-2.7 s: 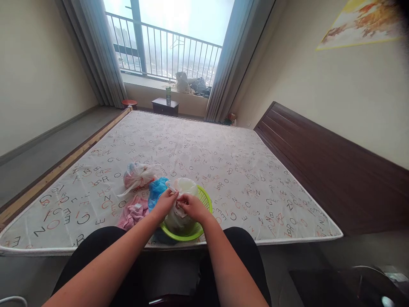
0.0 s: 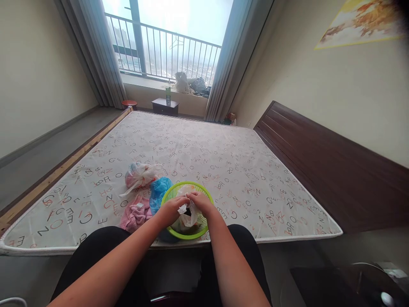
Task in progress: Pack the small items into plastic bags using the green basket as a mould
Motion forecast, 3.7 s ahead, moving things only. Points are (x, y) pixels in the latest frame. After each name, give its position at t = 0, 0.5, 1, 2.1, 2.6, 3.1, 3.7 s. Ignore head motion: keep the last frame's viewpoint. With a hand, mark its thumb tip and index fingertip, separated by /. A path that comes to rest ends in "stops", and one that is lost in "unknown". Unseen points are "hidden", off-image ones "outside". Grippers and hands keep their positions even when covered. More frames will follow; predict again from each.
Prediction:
right hand: (186, 195)/(185, 201) (186, 195)/(187, 198) (194, 189)/(194, 191) (188, 191)/(190, 196) (183, 196)/(186, 200) (199, 183)/(202, 188) (207, 180)/(209, 188)

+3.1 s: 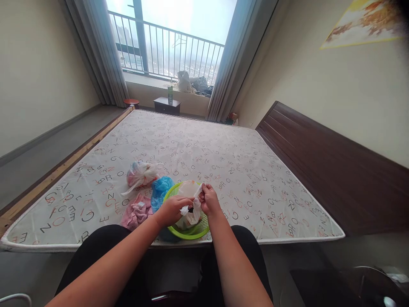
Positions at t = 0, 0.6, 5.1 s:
white plastic bag with orange print: (190, 209) (191, 207) (112, 189)
pink cloth: (137, 212) (137, 212) (192, 195)
left hand: (181, 210)/(194, 209) (184, 208)/(196, 205) (181, 198)/(182, 194)
right hand: (201, 182)/(204, 188) (209, 180)/(211, 188) unknown

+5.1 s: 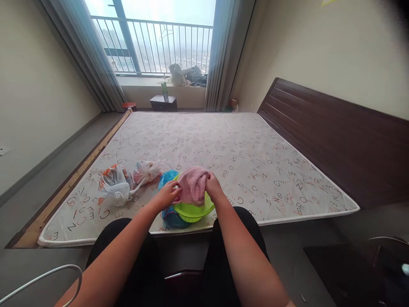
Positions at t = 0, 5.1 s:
pink cloth: (193, 185) (145, 202)

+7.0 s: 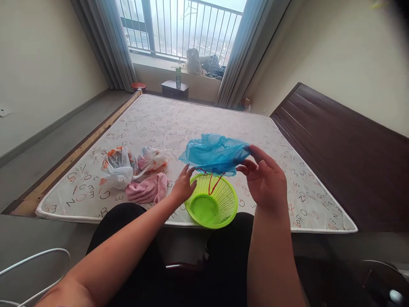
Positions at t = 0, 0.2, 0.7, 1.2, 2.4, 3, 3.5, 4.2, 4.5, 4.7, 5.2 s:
blue drawstring plastic bag: (215, 154) (213, 161) (216, 162) (211, 177) (210, 199) (209, 196) (210, 197) (211, 204) stops
left hand: (195, 180)/(196, 169) (195, 179)/(197, 177) (207, 190)/(206, 174) (205, 191)/(203, 197) (202, 185)/(198, 193) (197, 181)/(194, 189) (201, 184)/(200, 186) (202, 215)/(198, 215) (207, 204)/(210, 196) (205, 203)/(213, 195) (209, 193)/(211, 197)
right hand: (257, 160)/(250, 147) (248, 161)/(243, 149) (241, 169)/(235, 152) (215, 174)/(216, 167) (204, 189)/(199, 181) (219, 177)/(214, 175) (222, 176)/(215, 171) (212, 182)/(204, 179) (216, 180)/(208, 178) (215, 181)/(208, 180) (213, 184)/(206, 183)

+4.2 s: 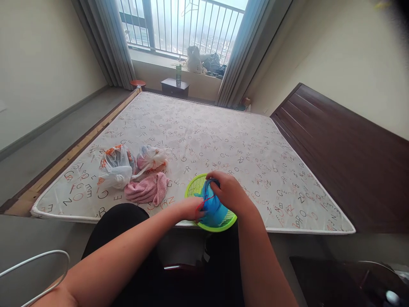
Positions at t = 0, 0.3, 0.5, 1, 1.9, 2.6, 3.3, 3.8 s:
left hand: (203, 216)/(198, 216) (208, 205)/(211, 197) (206, 204)/(214, 196) (210, 194)/(212, 198) (206, 188)/(207, 193) (209, 199)/(209, 187) (208, 196)/(208, 197) (206, 197)/(210, 194)
right hand: (214, 183)/(206, 180) (217, 181)/(210, 179) (217, 182)/(209, 180) (215, 185)/(208, 183) (215, 186)/(210, 185) (216, 188)/(211, 188) (215, 188)/(210, 188) (211, 190)/(206, 191)

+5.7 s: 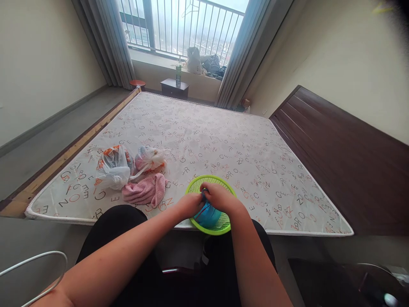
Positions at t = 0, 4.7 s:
right hand: (206, 192)/(202, 194) (154, 168)/(152, 163)

